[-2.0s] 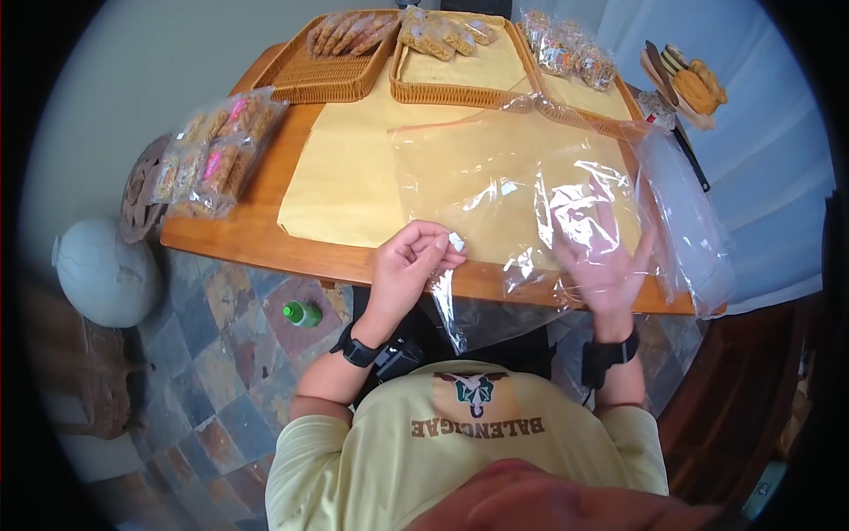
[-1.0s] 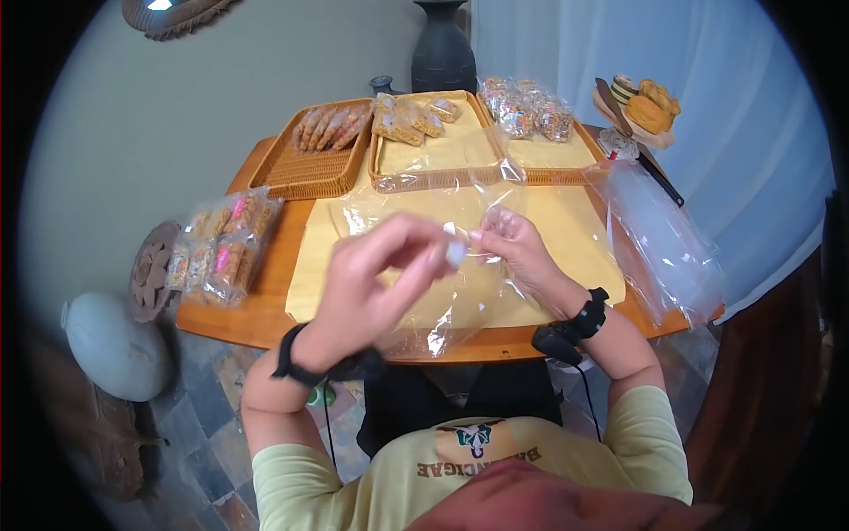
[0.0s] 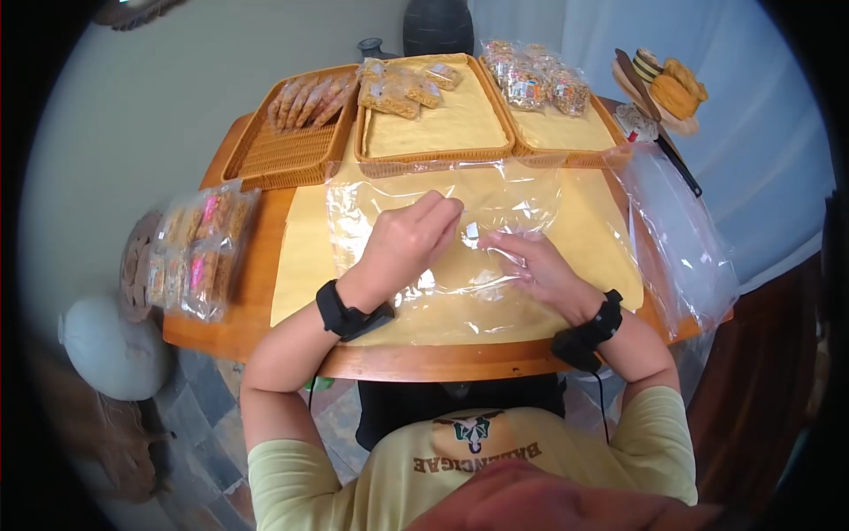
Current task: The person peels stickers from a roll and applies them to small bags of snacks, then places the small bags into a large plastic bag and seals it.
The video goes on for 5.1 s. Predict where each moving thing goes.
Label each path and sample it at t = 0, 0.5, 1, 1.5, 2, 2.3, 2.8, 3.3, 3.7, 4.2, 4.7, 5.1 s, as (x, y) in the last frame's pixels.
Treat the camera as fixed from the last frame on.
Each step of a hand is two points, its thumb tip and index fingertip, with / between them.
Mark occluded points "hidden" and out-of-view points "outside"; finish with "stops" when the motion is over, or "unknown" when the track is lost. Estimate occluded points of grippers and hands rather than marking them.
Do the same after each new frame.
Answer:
large clear plastic zip bag: (444, 246) (457, 253) (466, 257) (465, 256) (469, 260) (467, 261) (465, 264) (464, 265) (464, 268) (467, 268) (445, 278) (451, 272)
small white sticker: (471, 232) (470, 229) hidden hidden hidden (470, 249) (463, 241) (458, 233) (453, 231) (452, 225) (465, 229) (446, 223)
left hand: (449, 217)/(453, 208) (454, 242)/(462, 233) (463, 251)/(467, 240) (464, 257)/(463, 250) (459, 257)/(463, 254) (458, 252)/(461, 247) (451, 238)/(454, 241) (445, 224)/(451, 230) (441, 226)/(445, 227) (440, 223)/(447, 211) (454, 225)/(460, 225) (434, 228)/(438, 214)
right hand: (493, 237)/(480, 241) (499, 235)/(474, 243) (483, 254)/(472, 248) (481, 262)/(502, 274) (479, 264)/(472, 255) (480, 264)/(470, 254) (482, 265)/(468, 253) (484, 256)/(478, 252) (488, 250)/(485, 252) (492, 244)/(489, 240) (467, 285)/(465, 283) (478, 264)/(468, 269)

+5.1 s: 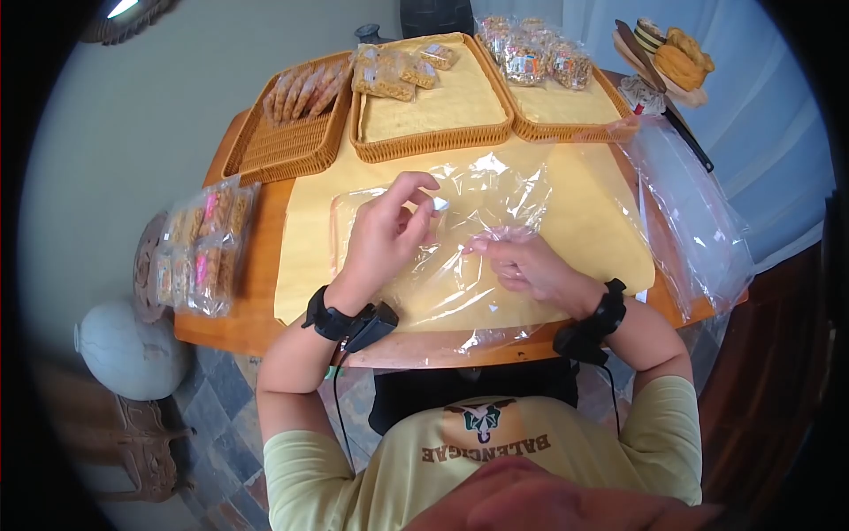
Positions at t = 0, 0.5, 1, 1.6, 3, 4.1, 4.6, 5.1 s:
small white sticker: (440, 204) hidden hidden hidden hidden (434, 228) (458, 224) hidden
left hand: (428, 210)/(431, 195) (441, 251)/(455, 244) (455, 258)/(454, 246) (453, 257)/(453, 253) (449, 264)/(442, 246) (421, 229)/(422, 224) (441, 231)/(441, 228) (452, 252)/(453, 247)
right hand: (477, 246)/(468, 251) (470, 251)/(470, 251) (472, 248)/(470, 250) (472, 250)/(471, 249) (487, 219)/(469, 244) (478, 252)/(470, 248) (474, 245)/(471, 244) (479, 242)/(469, 249)

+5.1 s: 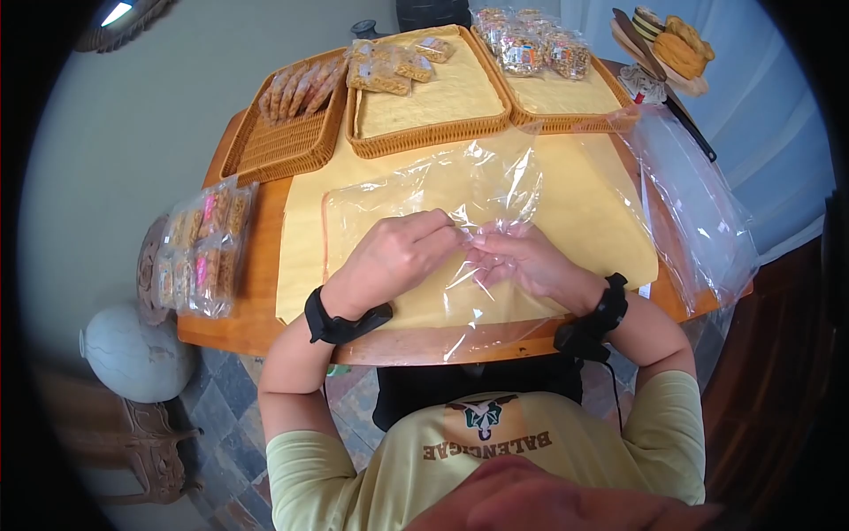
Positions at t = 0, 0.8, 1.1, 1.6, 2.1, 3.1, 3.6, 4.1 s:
large clear plastic zip bag: (444, 246) (436, 240) (437, 242) (430, 221) (419, 232) (412, 209) (417, 206) (425, 211)
small white sticker: hidden hidden hidden (449, 208) (441, 210) (446, 213) (449, 215) (456, 228)
left hand: (449, 248)/(450, 242) (453, 256)/(458, 248) (451, 254)/(454, 249) (434, 221)/(435, 217) (427, 217)/(427, 217) (423, 208)/(421, 203) (432, 225)/(435, 218) (445, 235)/(445, 229)
right hand: (476, 236)/(468, 244) (470, 252)/(468, 251) (470, 252)/(469, 252) (482, 226)/(475, 226) (528, 311)/(507, 314) (470, 219)/(461, 226) (465, 226)/(466, 224) (469, 235)/(464, 229)

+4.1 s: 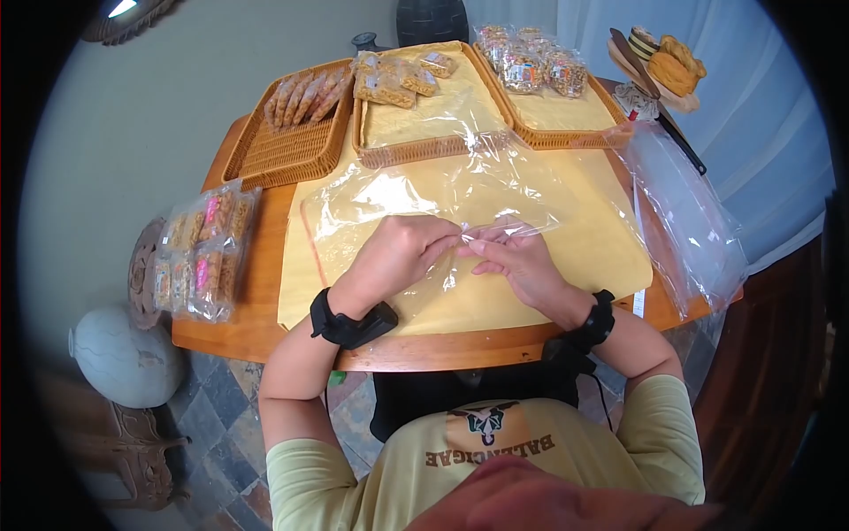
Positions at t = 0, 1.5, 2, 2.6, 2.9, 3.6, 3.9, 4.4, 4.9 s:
small white sticker: (466, 236) (452, 219) (459, 235) hidden hidden hidden hidden hidden hidden
left hand: (455, 242)/(455, 236) (438, 231)/(440, 230) (445, 239)/(444, 237) (443, 237)/(442, 232) (449, 245)/(449, 238) (455, 249)/(454, 247) (450, 249)/(449, 247) (450, 248)/(451, 245) (444, 249)/(442, 251)

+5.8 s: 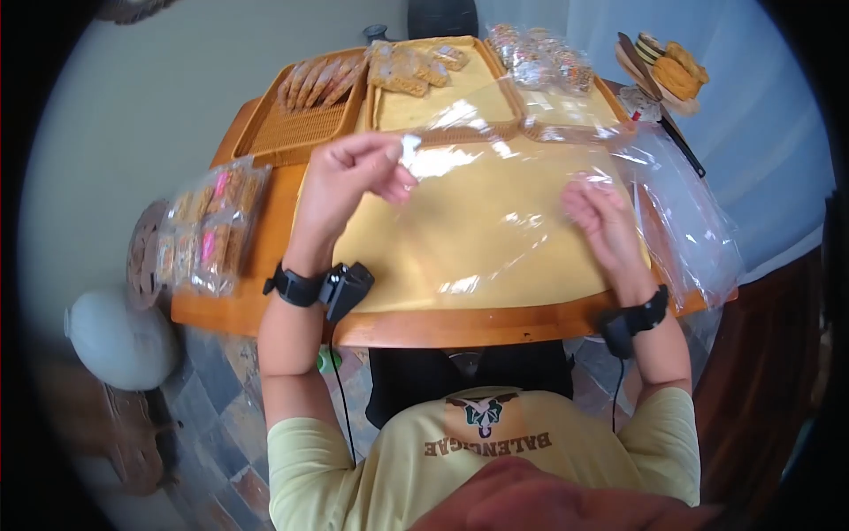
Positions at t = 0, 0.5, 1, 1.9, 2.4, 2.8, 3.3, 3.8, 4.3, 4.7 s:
large clear plastic zip bag: (517, 192) (525, 153) (525, 153) (525, 153) (525, 153) (525, 153) (525, 153) (525, 153) (525, 153) (502, 143)
small white sticker: (410, 143) (289, 270) (308, 316) hidden hidden hidden hidden hidden hidden hidden
large yellow paper sheet: (471, 223) (471, 223) (432, 217) (447, 175) (442, 160) (444, 196) (460, 224) stops
left hand: (393, 146)/(405, 147) (278, 276)/(282, 276) (301, 321)/(302, 322) (331, 221)/(330, 214) (361, 244)/(353, 237) (333, 246)/(340, 229) (330, 246)/(332, 223) (294, 365)/(296, 340) (454, 206)/(448, 157) (488, 179)/(477, 154)
right hand: (588, 183)/(576, 177) (493, 323)/(488, 294) (412, 284)/(395, 271) (428, 258)/(419, 229) (423, 247)/(415, 219) (432, 289)/(418, 259) (465, 344)/(432, 316) (541, 247)/(524, 211) (548, 212)/(535, 160) (498, 229)/(474, 192)

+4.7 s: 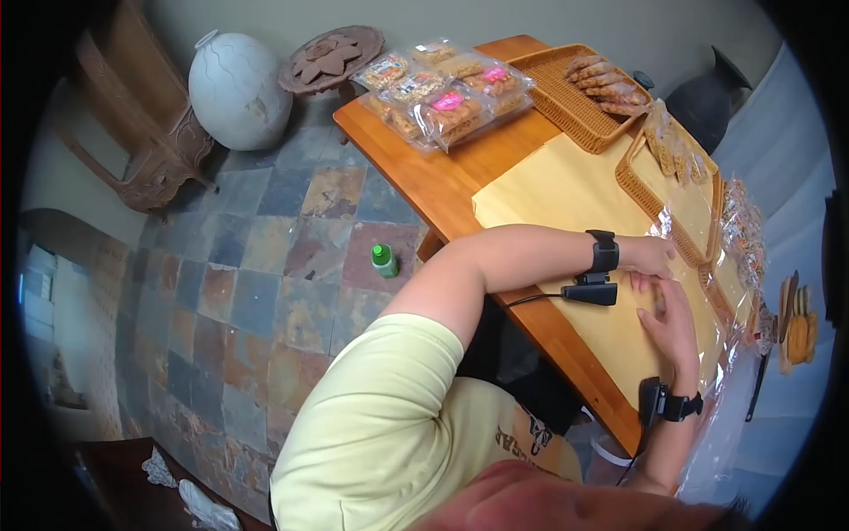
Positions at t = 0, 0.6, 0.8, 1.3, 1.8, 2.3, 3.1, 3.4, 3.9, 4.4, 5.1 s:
large clear plastic zip bag: (690, 265) (710, 259) (721, 258) (695, 320) (688, 341) (735, 325) (768, 434) (688, 433) (695, 386) (719, 336) (683, 329)
left hand: (664, 278)/(668, 253) (649, 224)/(651, 225) (663, 228)/(668, 205) (668, 259)/(681, 248) (653, 298)/(676, 291) (670, 309)/(679, 307) (749, 351)/(748, 349) (722, 325)/(719, 327) (708, 345)/(711, 339) (701, 151)/(700, 131) (576, 68)/(567, 61)
right hand: (644, 314)/(655, 277) (692, 292)/(694, 285) (728, 303)/(727, 293) (689, 357)/(692, 346) (633, 331)/(649, 298) (762, 330)/(773, 330) unknown

